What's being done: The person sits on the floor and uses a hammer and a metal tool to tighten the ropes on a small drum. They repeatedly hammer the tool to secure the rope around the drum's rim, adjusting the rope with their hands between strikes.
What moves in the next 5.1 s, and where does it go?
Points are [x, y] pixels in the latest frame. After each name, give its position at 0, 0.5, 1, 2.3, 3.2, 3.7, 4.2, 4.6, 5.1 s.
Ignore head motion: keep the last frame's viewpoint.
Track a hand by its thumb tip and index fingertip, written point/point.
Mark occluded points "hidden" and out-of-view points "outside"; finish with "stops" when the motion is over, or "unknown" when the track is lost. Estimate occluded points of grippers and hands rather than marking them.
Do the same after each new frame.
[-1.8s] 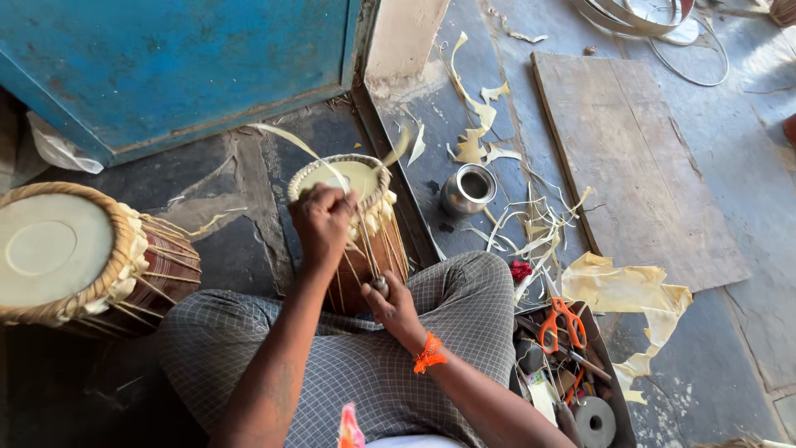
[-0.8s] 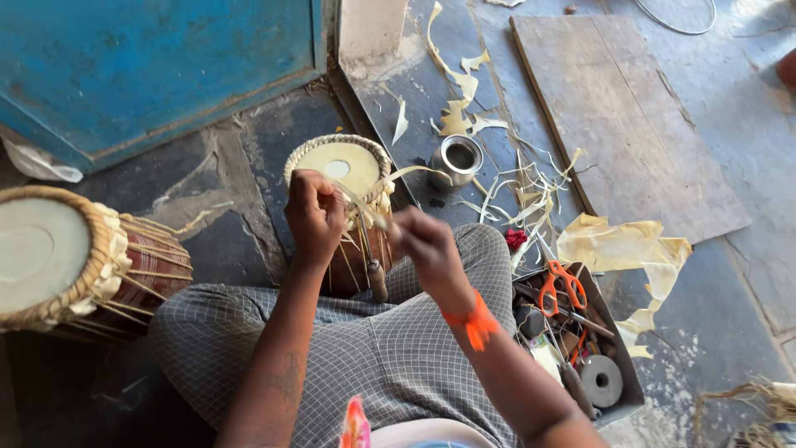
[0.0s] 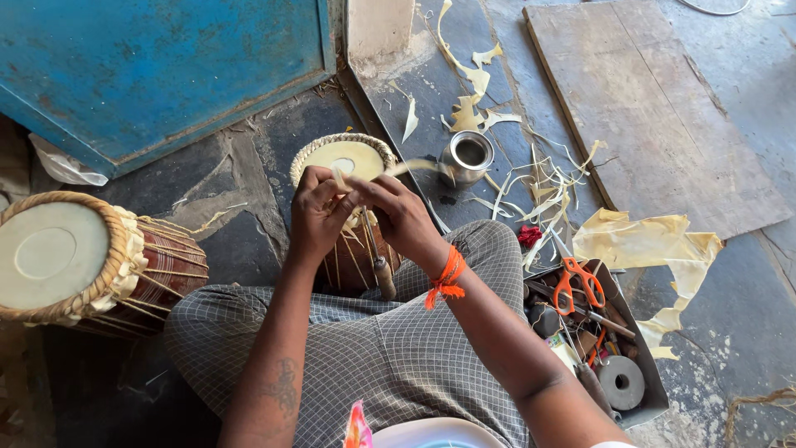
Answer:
small drum with cream head: [347, 209] [347, 209] [347, 209] [341, 186] [349, 205] [347, 196] [346, 215] [346, 197] [348, 184]
wooden-handled metal awl: [379, 263] [379, 263] [379, 263] [383, 313] [442, 373] stops
pale rawhide lacing strip: [367, 178] [373, 191] [371, 190] [336, 101] [385, 176] [385, 172] [381, 188] stops
left hand: [359, 191]/[351, 190] [348, 193]/[337, 196] [360, 194]/[349, 193] [315, 123]/[313, 118] [359, 193]/[352, 186] [354, 187]/[343, 174] [357, 212]/[345, 200] [358, 205]/[354, 190] [362, 204]/[359, 189]
right hand: [378, 208]/[350, 176] [414, 260]/[403, 243] [401, 264]/[393, 250] [394, 317]/[390, 296] [368, 230]/[374, 226] [444, 314]/[427, 274] [478, 289]/[465, 262] [368, 226]/[380, 214] [385, 216]/[382, 220]

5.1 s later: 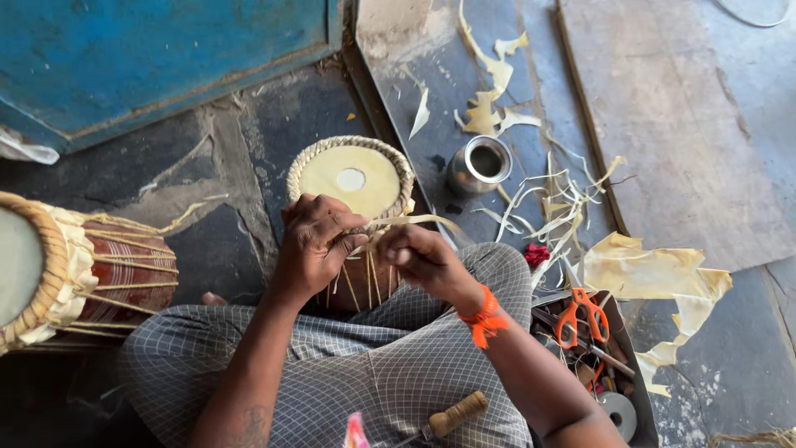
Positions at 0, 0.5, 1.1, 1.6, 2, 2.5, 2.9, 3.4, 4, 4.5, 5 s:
small drum with cream head: [352, 214] [354, 199] [354, 236] [354, 217] [352, 198] [351, 201] [348, 197] [344, 198] [343, 200] [345, 197] [340, 203]
wooden-handled metal awl: [438, 426] [438, 426] [442, 442] [565, 176] [469, 123] [378, 117] [368, 109] [455, 158] [508, 224] [534, 231] [491, 264]
pale rawhide lacing strip: [396, 223] [399, 215] [375, 188] [384, 199] [394, 198] [397, 193] [398, 200] [401, 212] [400, 216] [404, 215] [397, 213]
left hand: [367, 238]/[364, 221] [367, 230]/[367, 223] [373, 219]/[361, 225] [375, 221]/[365, 227] [382, 218]/[375, 221] [388, 243]/[376, 229] [390, 241]/[377, 229] [388, 244]/[374, 227] [385, 239]/[378, 222] stops
right hand: [394, 257]/[389, 258] [378, 256]/[382, 256] [474, 438]/[460, 415] [678, 150]/[630, 103] [613, 38]/[548, 77] outside/[478, 33] [503, 7]/[465, 8] [538, 136]/[505, 87] [550, 254]/[502, 216] [580, 268]/[534, 238] [527, 273]/[487, 260]

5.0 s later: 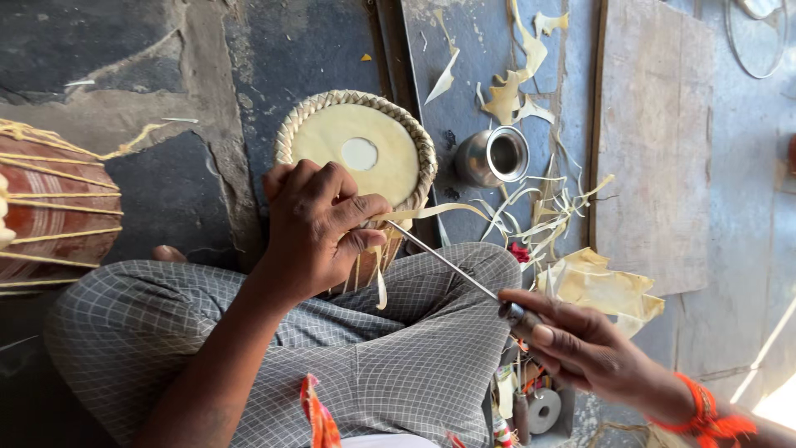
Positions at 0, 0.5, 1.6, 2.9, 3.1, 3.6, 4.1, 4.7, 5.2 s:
small drum with cream head: [351, 180] [348, 185] [322, 205] [332, 208] [336, 210] [339, 209] [342, 198] [314, 173] [335, 230]
wooden-handled metal awl: [512, 314] [482, 302] [380, 353] [380, 353] [380, 353] [380, 353] [372, 284] [368, 359] [394, 407]
pale rawhide lacing strip: [417, 214] [425, 197] [386, 238] [356, 201] [353, 190] [364, 203] [364, 180] [325, 185] [346, 285]
left hand: [393, 238]/[387, 211] [387, 230]/[382, 203] [372, 222]/[375, 208] [372, 218]/[357, 209] [372, 215]/[355, 203] [383, 226]/[364, 217] [381, 223]/[370, 210] [313, 84]/[303, 88] [354, 228]/[349, 218]
right hand: [540, 325]/[496, 293] [486, 329]/[478, 287] [421, 251]/[408, 229] [401, 230]/[406, 182] [427, 242]/[429, 206] [393, 233]/[398, 213] [356, 281]/[372, 272] [376, 404]/[367, 382] [378, 293]/[391, 278]

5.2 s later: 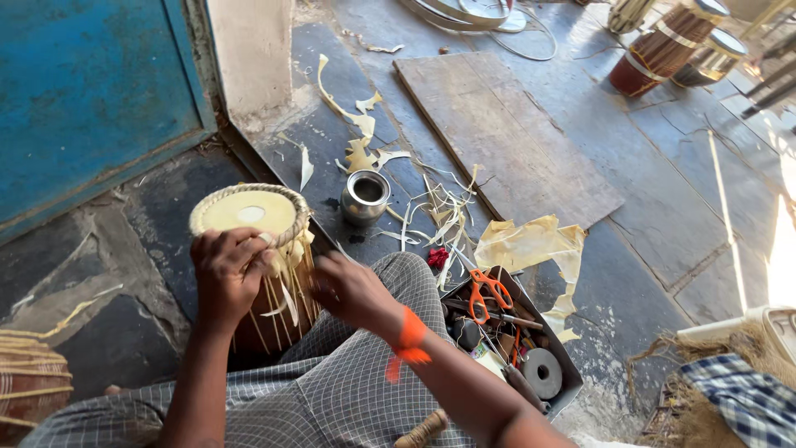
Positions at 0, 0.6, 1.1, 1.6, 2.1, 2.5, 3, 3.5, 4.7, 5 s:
small drum with cream head: [257, 261] [251, 251] [252, 241] [245, 244] [250, 251] [284, 234] [258, 238] [268, 256] [251, 249] [262, 248]
wooden-handled metal awl: [410, 438] [410, 438] [410, 438] [400, 395] [387, 341] [375, 288] [304, 223] hidden [408, 191] [395, 183]
pale rawhide lacing strip: [286, 299] [284, 281] [281, 274] [290, 277] stops
left hand: [271, 254]/[263, 249] [270, 256]/[260, 244] [270, 253]/[266, 244] [274, 261]/[265, 253] [279, 263]/[268, 253] [298, 250]/[281, 233] [283, 254]/[262, 239] [287, 277]/[269, 256] [265, 257]/[252, 269] [255, 255]/[255, 242]
right hand: [314, 295]/[318, 280] [298, 295]/[302, 287] [292, 254]/[288, 263] [367, 422]/[356, 418] [411, 438]/[388, 424] [383, 241]/[383, 259] [296, 184]/[306, 197] [312, 195]/[306, 208] [406, 194]/[406, 183] [387, 181]/[396, 172]

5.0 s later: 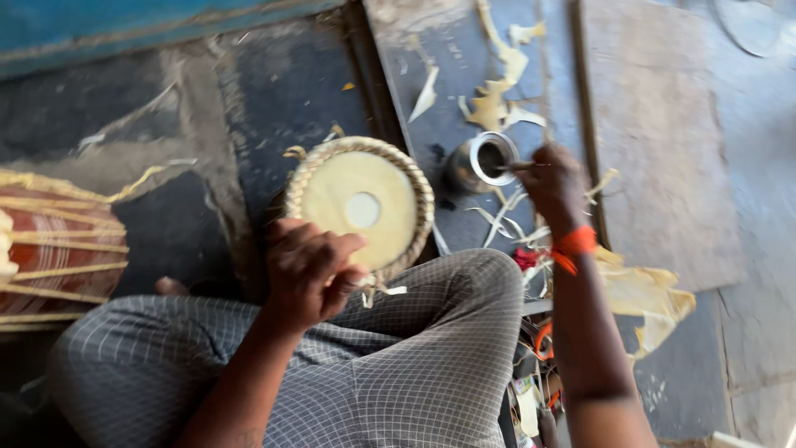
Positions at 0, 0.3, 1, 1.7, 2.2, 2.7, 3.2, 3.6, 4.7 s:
small drum with cream head: [356, 218] [352, 206] [349, 197] [343, 198] [348, 190] [361, 183] stops
wooden-handled metal awl: [522, 168] [638, 151] [441, 128] [407, 158] [382, 180] [381, 166] stops
pale rawhide lacing strip: [376, 291] [376, 291] [376, 291] [376, 291] [376, 291] [349, 310] [349, 296] [351, 277] [346, 273]
left hand: [363, 269]/[362, 238] [365, 270]/[363, 227] [364, 261]/[362, 226] [350, 245]/[350, 213] [347, 225]/[352, 195] [353, 260]/[342, 264] [352, 283]/[357, 269] [352, 282]/[356, 272] [337, 260]/[338, 255]
right hand: [517, 165]/[534, 160] [643, 139]/[646, 117] [575, 67]/[520, 77] [495, 7]/[444, 35] outside/[394, 30] [343, 323]/[337, 326] [373, 313]/[369, 312] [377, 285]/[388, 280] [375, 279]/[376, 269]

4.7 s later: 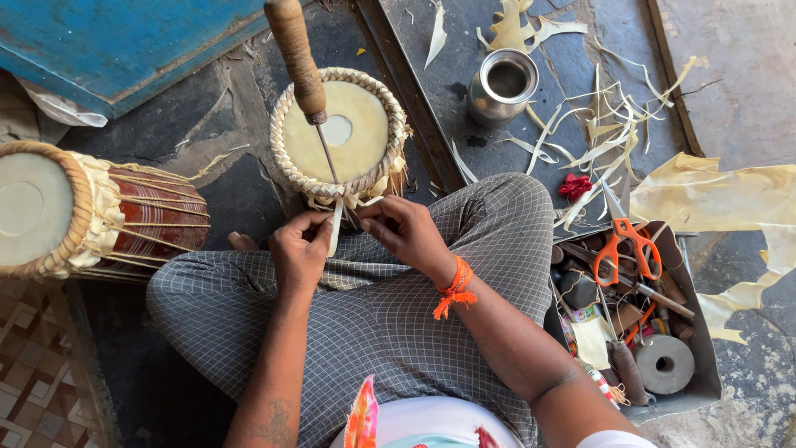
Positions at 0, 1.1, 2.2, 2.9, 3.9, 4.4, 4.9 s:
small drum with cream head: [340, 147] [340, 147] [347, 154] [356, 158] [351, 154] [349, 146] [342, 172]
wooden-handled metal awl: [316, 115] [316, 115] [381, 323] [421, 352] stops
pale rawhide lacing strip: [337, 224] [342, 221] [334, 198] [352, 217] [358, 174] [361, 176] [351, 163]
left hand: [333, 218]/[335, 214] [344, 220]/[330, 222] [325, 193]/[321, 171] [334, 202]/[334, 189] [354, 204]/[335, 192] [352, 191]/[333, 189] [341, 222]/[324, 204]
right hand: [362, 225]/[363, 217] [369, 213]/[374, 213] [359, 331]/[343, 313] [406, 131]/[412, 143] [341, 204]/[328, 175] [338, 162]/[341, 158] [403, 305]/[382, 305]

